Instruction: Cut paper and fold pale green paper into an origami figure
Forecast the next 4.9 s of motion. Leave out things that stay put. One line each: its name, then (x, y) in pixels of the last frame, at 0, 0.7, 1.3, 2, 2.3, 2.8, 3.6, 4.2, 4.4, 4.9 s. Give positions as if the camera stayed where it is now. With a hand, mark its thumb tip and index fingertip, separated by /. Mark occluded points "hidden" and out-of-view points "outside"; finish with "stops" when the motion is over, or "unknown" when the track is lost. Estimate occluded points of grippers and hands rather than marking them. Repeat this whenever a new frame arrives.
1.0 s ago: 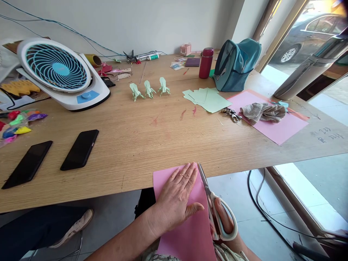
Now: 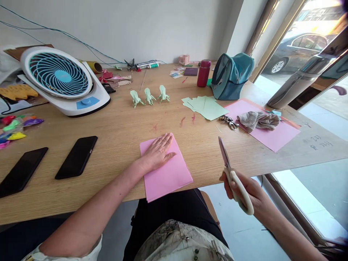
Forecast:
white-handled scissors: (233, 178) (222, 126) (211, 124) (208, 121) (212, 121) (205, 119) stops
pink paper sheet: (165, 167) (157, 149) (157, 150) (157, 150) (158, 150) (153, 146) (157, 135) stops
left hand: (176, 153)/(173, 137) (163, 134)/(162, 124) (163, 134)/(163, 125) (163, 134)/(163, 125) (163, 134)/(163, 126) (146, 123)/(150, 120) (144, 125)/(142, 123) (146, 128)/(141, 123) stops
right hand: (228, 182)/(222, 185) (220, 128)/(228, 132) (209, 125)/(217, 128) (208, 122)/(215, 124) (211, 122)/(219, 126) (167, 162)/(156, 145) (174, 137)/(170, 128) stops

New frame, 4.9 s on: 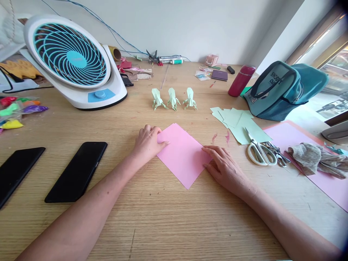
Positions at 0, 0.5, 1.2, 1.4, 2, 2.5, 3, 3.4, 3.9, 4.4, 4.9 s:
pink paper sheet: (182, 154) (181, 155) (181, 155) (182, 155) (185, 157) (188, 157) (188, 156) (193, 161) (194, 161) (194, 156) (194, 152)
left hand: (167, 143)/(161, 135) (168, 146)/(159, 136) (168, 147)/(159, 137) (170, 150)/(161, 137) (172, 149)/(165, 142) (180, 143)/(177, 146) (171, 167)/(182, 135) (176, 145)/(187, 133) (181, 146)/(192, 127) (172, 141)/(186, 130) (173, 127)/(177, 123)
right hand: (206, 163)/(200, 150) (206, 163)/(201, 150) (206, 163)/(200, 150) (206, 163)/(199, 150) (206, 162)/(200, 150) (206, 163)/(200, 151) (205, 162)/(201, 150) (214, 151)/(211, 140) (217, 150)/(219, 159) (221, 145)/(223, 155) (219, 146)/(221, 153)

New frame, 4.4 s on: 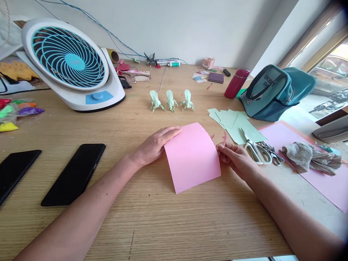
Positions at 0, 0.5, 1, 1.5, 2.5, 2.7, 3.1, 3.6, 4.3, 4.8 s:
pink paper sheet: (192, 156) (192, 152) (195, 153) (188, 150) (185, 152) (184, 146) (188, 148) (188, 155) (187, 159) (190, 150)
pink paper sheet: hidden hidden hidden (217, 135) (230, 135) (235, 135) stops
left hand: (170, 142)/(184, 131) (172, 128)/(175, 124) (175, 132)/(173, 140) (173, 132)/(169, 138) (170, 135)/(165, 136) (165, 132)/(163, 132) (168, 133)/(167, 132) (172, 135)/(169, 130) (172, 140)/(174, 136) (175, 138)/(179, 138)
right hand: (218, 146)/(220, 155) (217, 146)/(218, 153) (218, 146)/(218, 152) (235, 138)/(234, 141) (236, 138)/(234, 134) (213, 152)/(211, 138) (209, 159)/(206, 141) (212, 156)/(204, 155) (208, 164)/(202, 161) (214, 156)/(212, 160)

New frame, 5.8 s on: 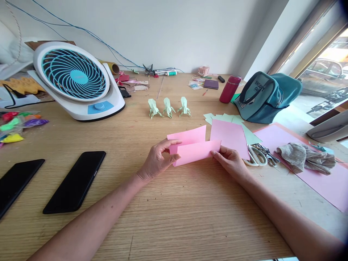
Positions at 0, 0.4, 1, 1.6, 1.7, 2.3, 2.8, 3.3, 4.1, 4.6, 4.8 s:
pink paper sheet: (192, 150) (191, 152) (192, 153) (194, 157) (194, 157) (195, 158) (195, 157) (197, 157) stops
left hand: (183, 154)/(182, 145) (177, 149)/(175, 156) (176, 144)/(177, 150) (179, 148)/(176, 156) (179, 149)/(176, 156) (179, 149)/(176, 151) (178, 148)/(177, 148) (180, 148)/(177, 148) (181, 149)/(179, 150) stops
right hand: (211, 151)/(215, 159) (211, 153)/(214, 160) (214, 152)/(214, 156) (213, 152)/(215, 158) (213, 152)/(215, 158) (214, 151)/(217, 154) (213, 151)/(216, 153) (215, 151)/(218, 153) (216, 150)/(217, 152) (217, 149)/(220, 156) (217, 149)/(220, 156)

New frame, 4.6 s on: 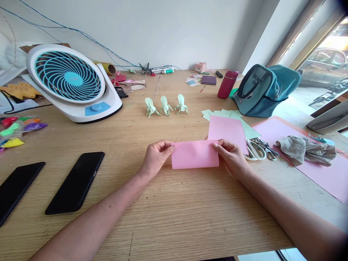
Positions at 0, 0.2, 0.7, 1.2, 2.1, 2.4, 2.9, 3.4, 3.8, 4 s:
pink paper sheet: (195, 154) (195, 155) (196, 156) (196, 156) (196, 156) (201, 156) (200, 155) (198, 155) (210, 145) (229, 145)
left hand: (178, 147)/(177, 148) (178, 147)/(176, 149) (179, 148)/(176, 152) (178, 148)/(176, 151) (177, 145)/(175, 151) (178, 147)/(180, 154) (178, 146)/(180, 155) (181, 152)/(177, 155) (194, 140)/(189, 144) (209, 137)/(206, 142)
right hand: (214, 145)/(218, 152) (214, 145)/(218, 152) (215, 144)/(217, 152) (214, 144)/(218, 151) (214, 144)/(213, 148) (218, 141)/(218, 147) (218, 141)/(218, 147) (233, 136)/(228, 133) (255, 131)/(256, 129) (248, 126)/(250, 125)

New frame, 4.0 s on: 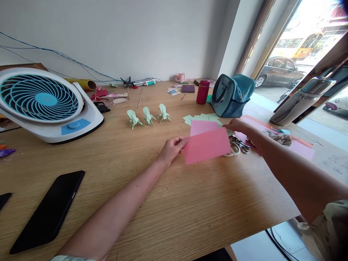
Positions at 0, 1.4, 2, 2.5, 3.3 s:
pink paper sheet: (207, 146) (206, 129) stops
pale green paper sheet: (222, 126) (224, 98) (169, 159) (163, 162) (169, 157)
left hand: (188, 141)/(187, 146) (193, 116)/(191, 115) (159, 162)/(162, 148) (158, 166)/(160, 157) (158, 168)/(162, 163)
right hand: (224, 127)/(226, 125) (247, 100)/(248, 103) (187, 151)/(186, 145) (183, 164)/(179, 152) (182, 173)/(177, 165)

